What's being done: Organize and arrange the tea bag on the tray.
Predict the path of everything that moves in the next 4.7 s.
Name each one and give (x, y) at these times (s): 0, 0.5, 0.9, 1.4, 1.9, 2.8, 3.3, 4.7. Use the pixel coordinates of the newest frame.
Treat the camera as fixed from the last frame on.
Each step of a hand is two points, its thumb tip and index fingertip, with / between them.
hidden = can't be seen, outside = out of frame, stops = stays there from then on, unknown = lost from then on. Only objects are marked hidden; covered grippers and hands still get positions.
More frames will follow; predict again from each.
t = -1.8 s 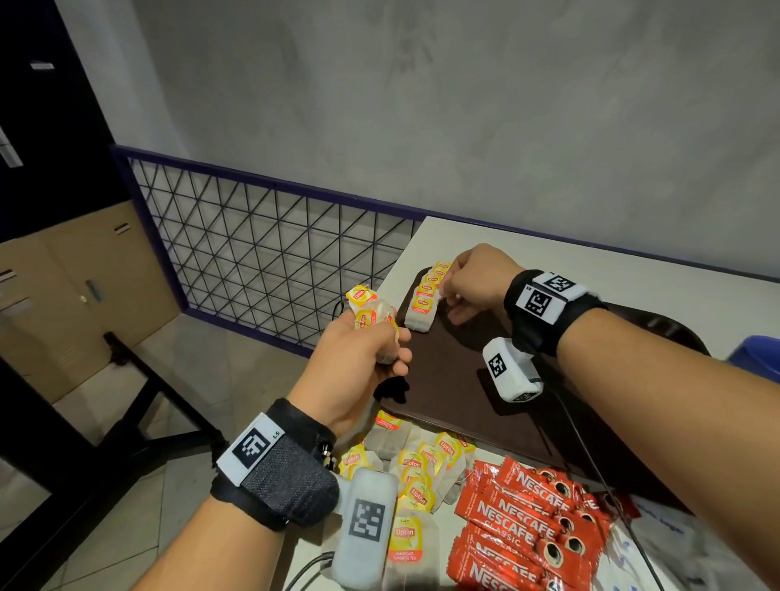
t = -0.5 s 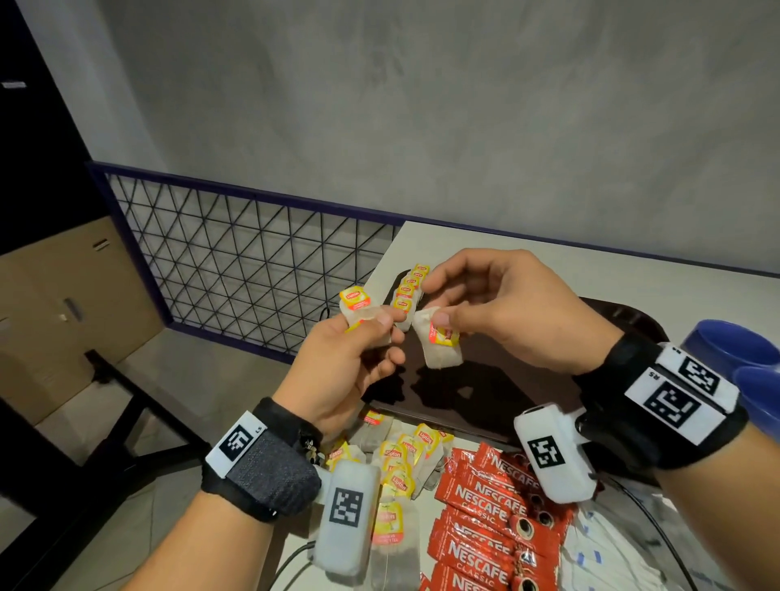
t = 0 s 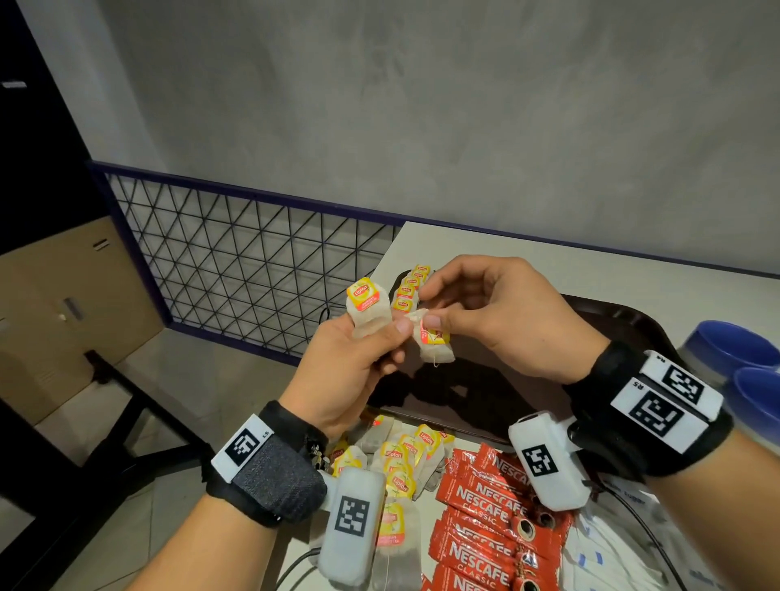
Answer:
tea bag with yellow tag: (431, 338) (421, 343) (418, 344) (403, 341) (400, 318) (410, 324) (410, 326) (431, 362)
tea bag with yellow tag: (367, 305) (363, 304) (364, 307) (349, 305) (337, 293) (348, 291) (348, 292) (387, 316)
left hand: (405, 324)/(411, 324) (400, 326)/(406, 328) (403, 326)/(409, 324) (388, 316)/(391, 323) (377, 301)/(382, 305) (388, 309)/(390, 312) (394, 307)/(388, 319) (420, 342)/(418, 345)
right hand: (428, 319)/(426, 300) (433, 349)/(431, 323) (440, 332)/(446, 320) (450, 341)/(438, 328) (439, 377)/(426, 363) (461, 363)/(451, 363) (426, 389)/(417, 386) (456, 319)/(449, 310)

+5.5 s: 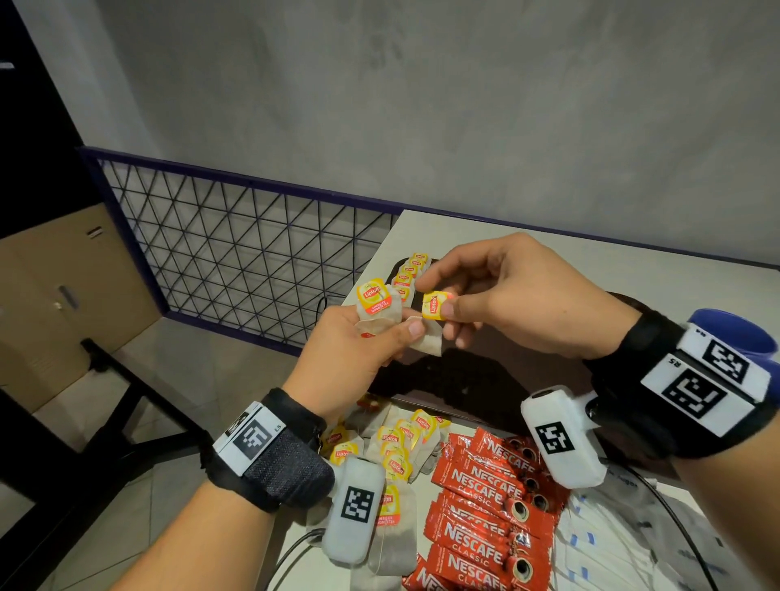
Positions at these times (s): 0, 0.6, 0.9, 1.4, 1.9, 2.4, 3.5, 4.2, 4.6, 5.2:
tea bag with yellow tag: (428, 331) (416, 329) (417, 324) (426, 314) (423, 318) (420, 320) (391, 312) (393, 305) hidden hidden
tea bag with yellow tag: hidden hidden hidden hidden hidden hidden (347, 305) (353, 303) (395, 322) (418, 333)
tea bag with yellow tag: (378, 306) (364, 298) (363, 297) (362, 295) (383, 309) (382, 311) (328, 288) (332, 292) (350, 299) (379, 309)
left hand: (413, 325)/(419, 320) (400, 312)/(407, 306) (397, 306)/(406, 305) (393, 299)/(405, 318) (421, 333)/(426, 324) (421, 338)/(418, 322) (353, 315)/(363, 299) (362, 313)/(367, 299) (411, 344)/(416, 329) (400, 314)/(420, 326)
right hand: (445, 306)/(423, 291) (423, 318)/(420, 306) (422, 318)/(420, 304) (439, 306)/(441, 298) (432, 311)/(433, 303) (427, 305)/(432, 302) (396, 310)/(403, 305) (411, 270)/(411, 274) (407, 312)/(405, 295) (442, 325)/(430, 313)

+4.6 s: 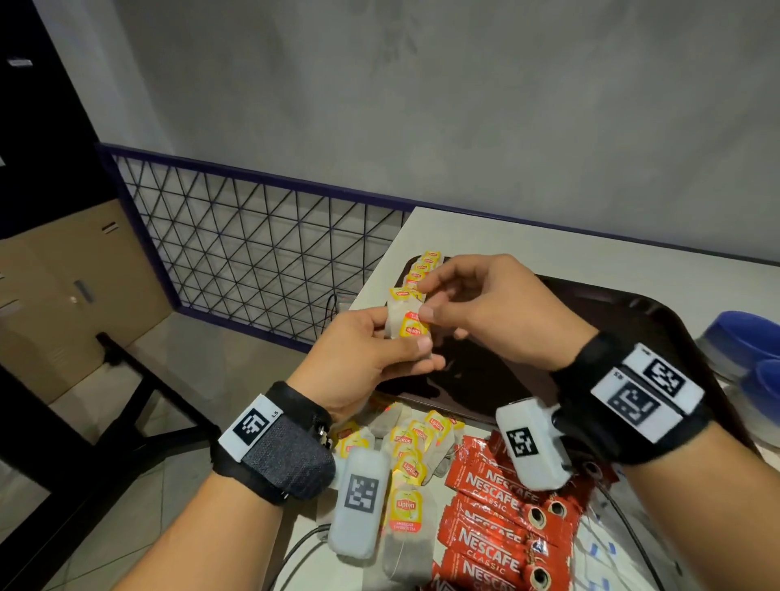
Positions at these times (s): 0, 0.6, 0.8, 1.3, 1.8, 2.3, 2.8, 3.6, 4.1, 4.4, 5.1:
tea bag with yellow tag: (409, 320) (433, 333) (434, 329) (438, 329) (440, 334) (446, 338) (438, 328) (427, 322) (424, 324) (427, 337) (395, 309)
tea bag with yellow tag: (363, 296) (393, 308) (398, 315) (401, 316) (404, 322) (404, 325) (399, 322) (389, 315) (385, 310) (393, 312) (355, 293)
left hand: (426, 343)/(431, 328) (415, 313)/(435, 325) (430, 342)/(438, 328) (436, 348)/(440, 332) (439, 354)/(441, 334) (441, 346)/(443, 342) (439, 360)/(442, 328) (424, 328)/(433, 314) (418, 321)/(425, 314) (424, 310)/(433, 311) (388, 282)/(398, 287)
right hand: (422, 311)/(420, 293) (458, 325)/(447, 312) (459, 322)/(448, 305) (449, 335)/(458, 316) (461, 311)/(461, 308) (472, 299)/(458, 287) (477, 314)/(454, 295) (457, 331)/(457, 308) (463, 323)/(454, 310) (460, 325)/(444, 315) (487, 323)/(474, 315)

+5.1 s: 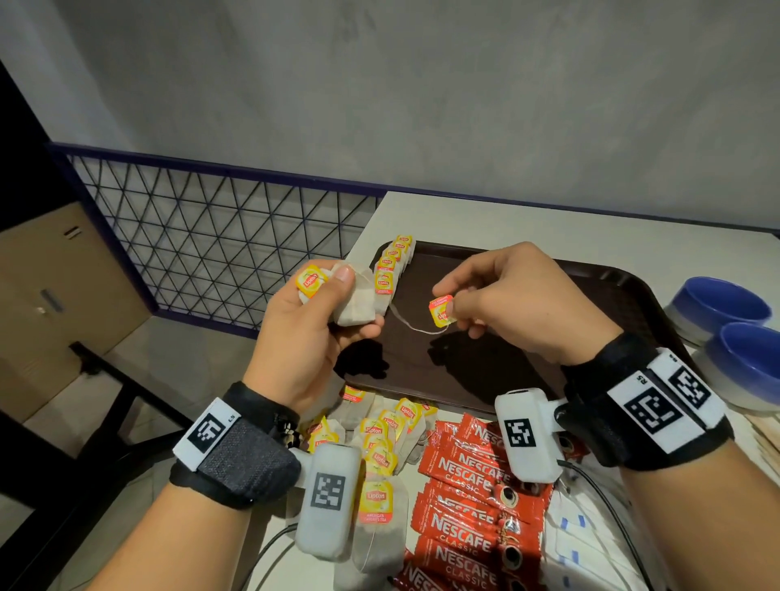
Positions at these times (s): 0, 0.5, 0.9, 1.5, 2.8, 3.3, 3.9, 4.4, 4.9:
tea bag with yellow tag: (356, 297) (354, 297) (362, 292) (363, 285) (402, 334) (397, 315) (411, 326) (412, 317) (408, 320)
tea bag with yellow tag: (312, 284) (307, 285) (297, 287) (300, 278) (344, 300) (333, 294) (343, 300) (355, 312) (356, 315)
left hand: (346, 270)/(358, 275) (344, 272)/(356, 277) (343, 282)/(350, 283) (343, 279)/(359, 284) (389, 315)/(390, 321) (377, 300)/(389, 307) (396, 316)/(398, 311) (417, 329)/(418, 325) (411, 332)/(409, 332)
right hand: (452, 306)/(437, 298) (462, 300)/(434, 290) (442, 333)/(434, 326) (441, 347)/(436, 344) (413, 317)/(412, 308) (413, 328)/(409, 316) (410, 318)/(405, 287) (421, 299)/(412, 289) (413, 299)/(409, 295)

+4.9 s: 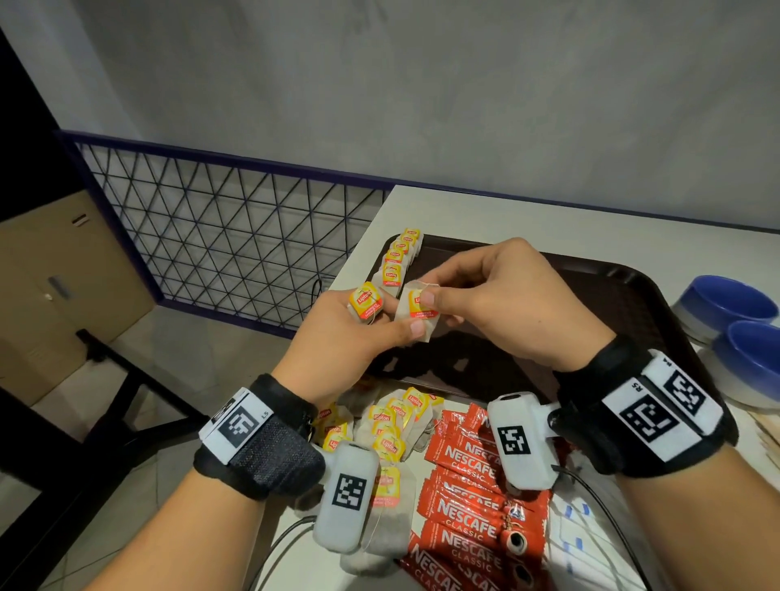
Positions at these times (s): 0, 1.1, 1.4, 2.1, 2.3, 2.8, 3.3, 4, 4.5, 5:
tea bag with yellow tag: (418, 310) (377, 307) (379, 304) hidden hidden hidden hidden hidden hidden hidden
tea bag with yellow tag: (367, 303) (317, 276) (323, 275) (413, 306) (417, 308) (419, 317) (420, 319) (421, 322) (417, 323) (420, 309)
left hand: (421, 322)/(419, 322) (334, 307)/(329, 288) (337, 305)/(340, 283) (406, 321)/(416, 304) (414, 328)/(419, 307) (408, 314)/(405, 313) (402, 304)/(406, 303) (400, 303)/(408, 309) (406, 298)/(407, 307) (420, 331)/(417, 302)
right hand: (424, 289)/(420, 285) (379, 292)/(387, 296) (380, 290)/(387, 283) (419, 279)/(412, 281) (431, 297)/(430, 287) (430, 298)/(422, 281) (440, 295)/(436, 298) (435, 291)/(432, 290) (431, 295)/(431, 291) (438, 289)/(436, 280)

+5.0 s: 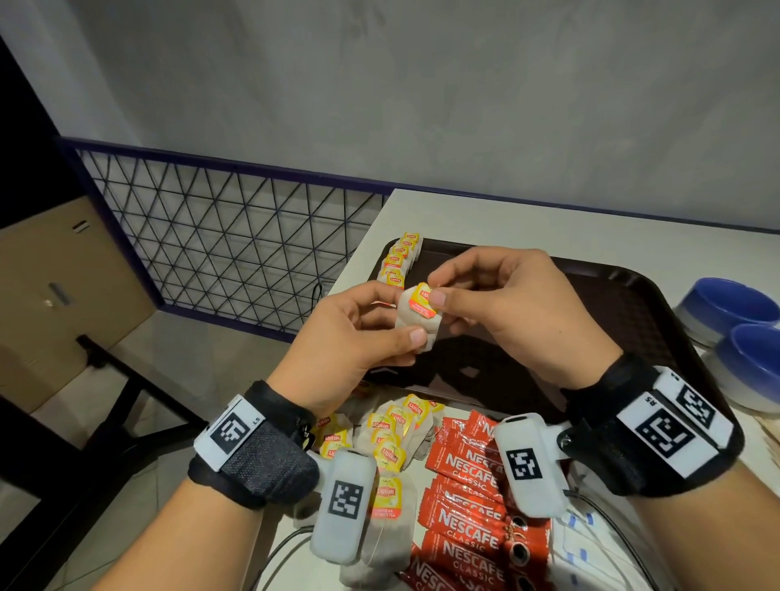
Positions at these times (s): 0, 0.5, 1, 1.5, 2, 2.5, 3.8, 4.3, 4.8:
tea bag with yellow tag: (419, 316) (421, 318) (370, 324) (374, 324) stops
tea bag with yellow tag: (388, 520) (388, 520) (388, 520) (388, 520) (388, 520) (392, 525) (428, 570) (499, 521) (504, 538)
tea bag with yellow tag: hidden hidden (365, 543) (365, 543) (365, 543) (365, 543) hidden (376, 494) (376, 483)
left hand: (420, 338)/(416, 308) (421, 349)/(412, 314) (337, 268)/(320, 266) (351, 310)/(360, 315) (349, 293)/(355, 294) (383, 435)/(396, 432) (409, 578)/(405, 535) (389, 487)/(383, 437) (387, 506)/(387, 439)
right hand: (437, 295)/(435, 286) (438, 299)/(437, 287) (382, 306)/(375, 294) (387, 310)/(387, 298) (386, 295)/(394, 292) (390, 504)/(424, 483) (427, 546)/(433, 517) (487, 504)/(497, 500) (492, 523)/(504, 513)

